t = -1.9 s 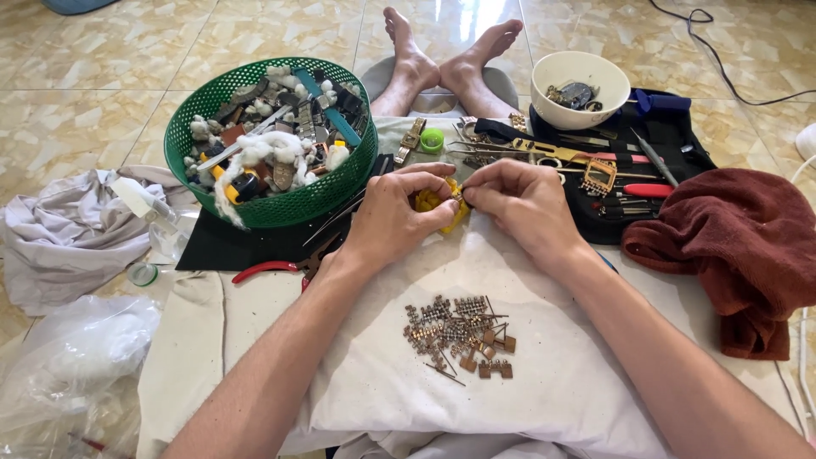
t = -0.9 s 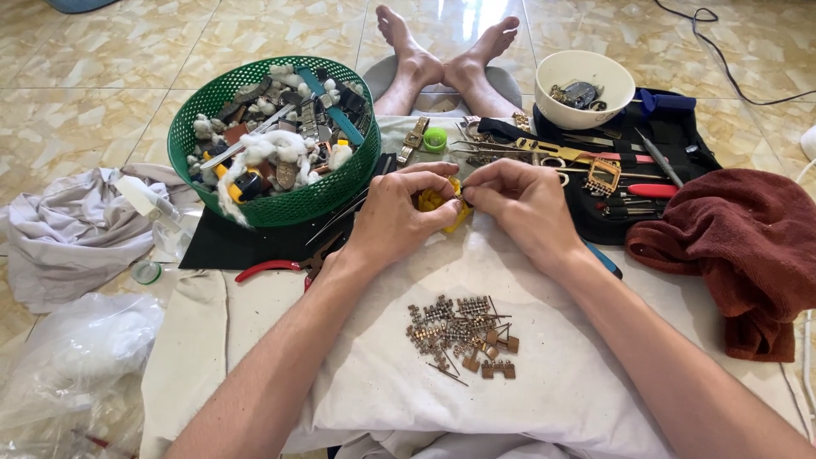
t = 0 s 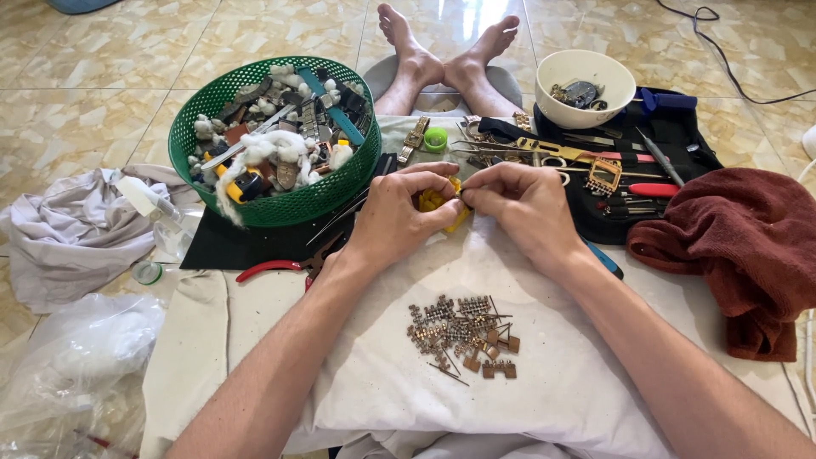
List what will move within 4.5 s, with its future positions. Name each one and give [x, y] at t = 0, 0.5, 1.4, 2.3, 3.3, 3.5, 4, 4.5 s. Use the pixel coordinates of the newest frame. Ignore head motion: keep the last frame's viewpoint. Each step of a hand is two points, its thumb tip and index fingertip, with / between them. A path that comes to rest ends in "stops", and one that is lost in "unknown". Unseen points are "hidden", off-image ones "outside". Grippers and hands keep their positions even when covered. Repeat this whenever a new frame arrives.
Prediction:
small black abrasive pad: [463, 190] [464, 190] [481, 193] [469, 197] [463, 198] [461, 201] [460, 199] [466, 196]
left hand: [462, 204]/[458, 194] [461, 206]/[458, 196] [452, 192]/[456, 177] [446, 191]/[443, 182] [466, 219]/[449, 198] [465, 220]/[448, 199] [466, 215]/[452, 196] [435, 191]/[433, 182]
right hand: [467, 200]/[463, 185] [470, 195]/[466, 182] [487, 181]/[483, 173] [476, 197]/[469, 182] [468, 193]/[464, 182] [463, 200]/[462, 185] [463, 201]/[460, 186] [469, 193]/[468, 179]

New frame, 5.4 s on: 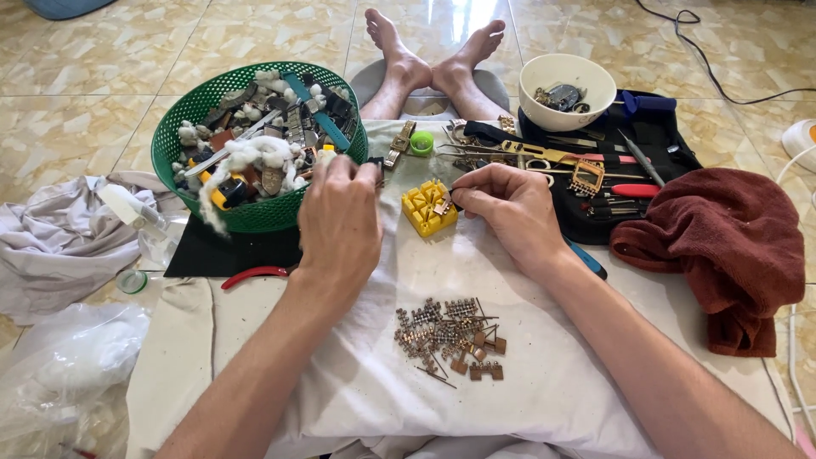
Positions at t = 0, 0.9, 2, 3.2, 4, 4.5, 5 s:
black metal tweezers: hidden hidden hidden [429, 211] [402, 211] stops
left hand: [367, 191]/[371, 181] [425, 197]/[431, 196] [426, 197]/[430, 193] [425, 204]/[426, 203] [429, 208]/[434, 202] stops

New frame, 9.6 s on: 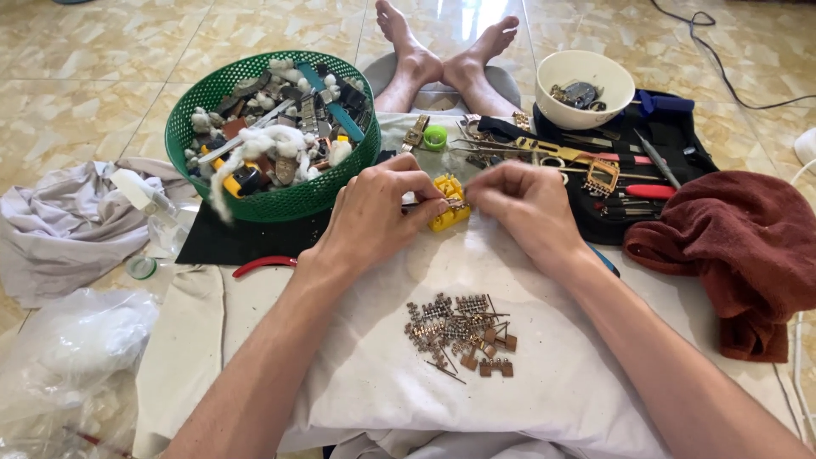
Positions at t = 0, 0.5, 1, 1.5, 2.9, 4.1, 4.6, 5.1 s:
right hand: [470, 199]/[460, 186] [467, 201]/[459, 187] [468, 200]/[460, 188] [479, 183]/[479, 171] [472, 191]/[466, 180] [476, 194]/[470, 178] [474, 200]/[463, 186] [475, 204]/[468, 193]

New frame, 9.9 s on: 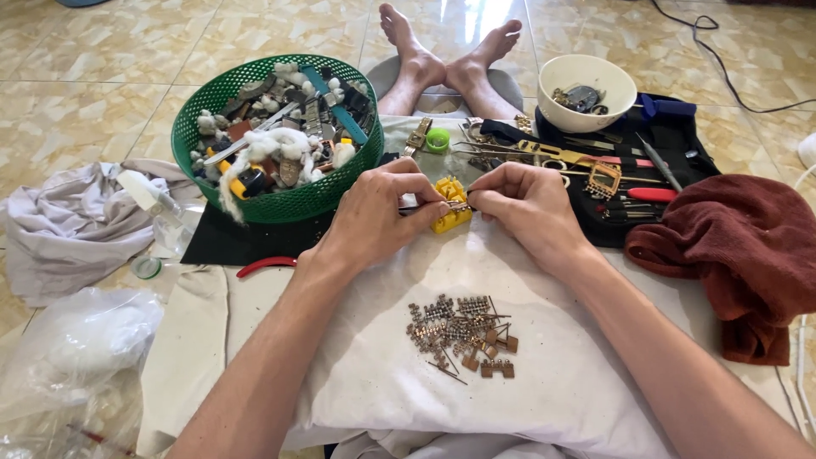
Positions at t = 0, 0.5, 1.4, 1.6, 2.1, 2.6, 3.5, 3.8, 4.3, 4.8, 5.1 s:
small black abrasive pad: [469, 198] [475, 187] [472, 194] [471, 194] [472, 194] [470, 198] [486, 185] [480, 191] stops
right hand: [474, 200]/[469, 186] [474, 187]/[480, 171] [478, 195]/[471, 179] [478, 193]/[471, 179] [479, 192]/[472, 177] [479, 200]/[471, 183] [490, 193]/[490, 174] [484, 200]/[482, 183] [480, 198]/[473, 185] [478, 195]/[471, 181] [477, 192]/[472, 180]

